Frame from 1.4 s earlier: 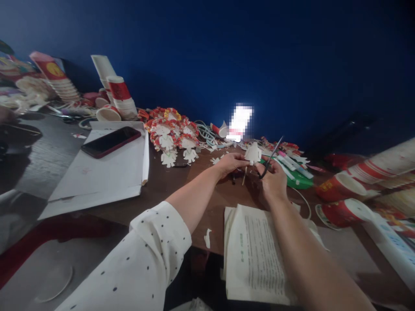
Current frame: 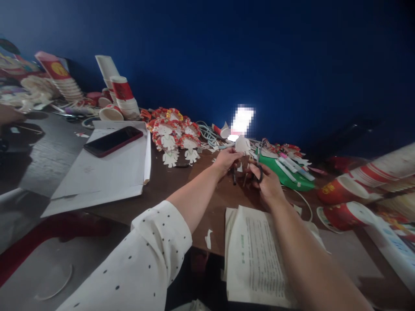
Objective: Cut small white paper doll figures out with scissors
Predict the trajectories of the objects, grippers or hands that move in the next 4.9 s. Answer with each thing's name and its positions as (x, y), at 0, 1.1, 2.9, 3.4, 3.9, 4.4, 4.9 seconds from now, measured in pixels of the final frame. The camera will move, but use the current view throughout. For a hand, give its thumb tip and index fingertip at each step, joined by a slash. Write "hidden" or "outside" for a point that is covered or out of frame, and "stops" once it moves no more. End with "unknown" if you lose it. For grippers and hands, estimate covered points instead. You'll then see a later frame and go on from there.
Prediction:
right hand: (250, 165)/(248, 162) (243, 168)/(240, 168) stops

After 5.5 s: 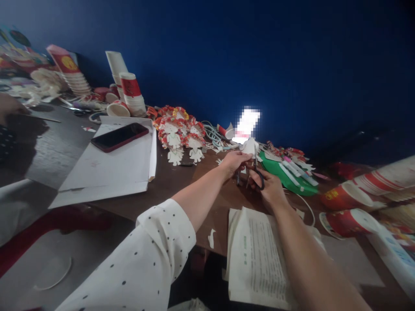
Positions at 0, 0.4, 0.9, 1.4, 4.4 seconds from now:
white paper doll cutout: (250, 148) (250, 149) (247, 149) (249, 150) (258, 159)
right hand: (248, 170)/(245, 171) (249, 169)/(245, 172) (249, 170)/(244, 169) (250, 170)/(248, 176) (256, 167)/(253, 176)

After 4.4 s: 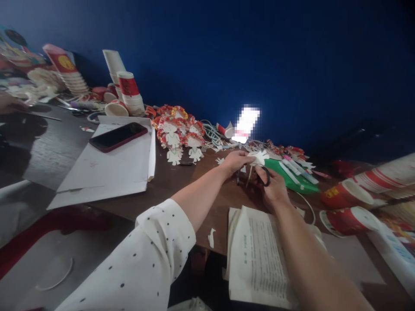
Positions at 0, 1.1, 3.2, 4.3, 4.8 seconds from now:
black-handled scissors: (263, 171) (264, 166) (256, 173) (270, 165) (272, 166)
left hand: (260, 157)/(249, 160) (255, 154)/(248, 155) (257, 155)/(251, 158) (249, 159)/(250, 154) (249, 157)/(246, 154)
right hand: (256, 166)/(253, 175) (256, 164)/(254, 167) (248, 169)/(251, 179) (258, 164)/(259, 161) (260, 163)/(260, 160)

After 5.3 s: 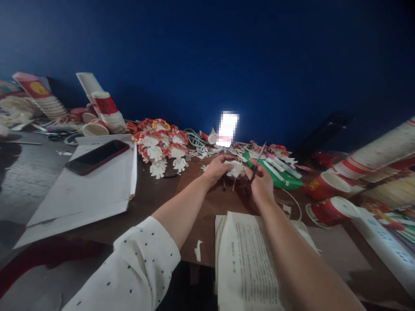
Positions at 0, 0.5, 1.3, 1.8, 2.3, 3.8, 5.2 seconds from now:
black-handled scissors: (255, 165) (248, 166) (261, 165) (258, 166) (262, 168) (251, 165) (239, 173)
white paper doll cutout: (235, 168) (235, 165) (244, 159) (246, 160) (245, 167) (236, 160) (229, 159)
left hand: (234, 167)/(235, 159) (238, 159)/(233, 155) (238, 164)/(236, 164) (243, 165)/(237, 163) (239, 170)/(237, 167) (244, 162)/(239, 162) (237, 156)/(233, 158)
right hand: (244, 166)/(248, 159) (236, 169)/(240, 161) (247, 166)/(252, 159) (246, 166)/(250, 160) (252, 163)/(259, 157) (237, 169)/(241, 164) (231, 173)/(231, 174)

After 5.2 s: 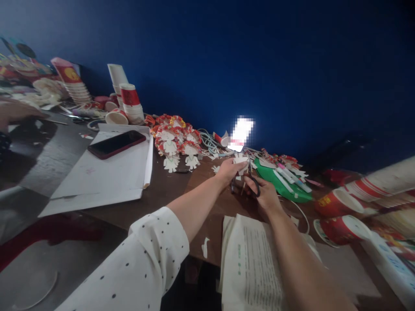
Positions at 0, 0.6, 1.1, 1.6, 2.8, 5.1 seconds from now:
right hand: (243, 177)/(241, 179) (244, 177)/(242, 177) (244, 177)/(244, 184) stops

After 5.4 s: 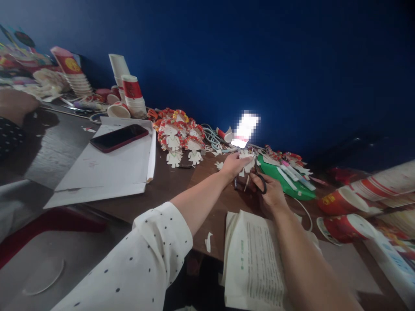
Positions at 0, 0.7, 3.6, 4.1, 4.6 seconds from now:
white paper doll cutout: (248, 162) (249, 162) (251, 165) (252, 166) (256, 168)

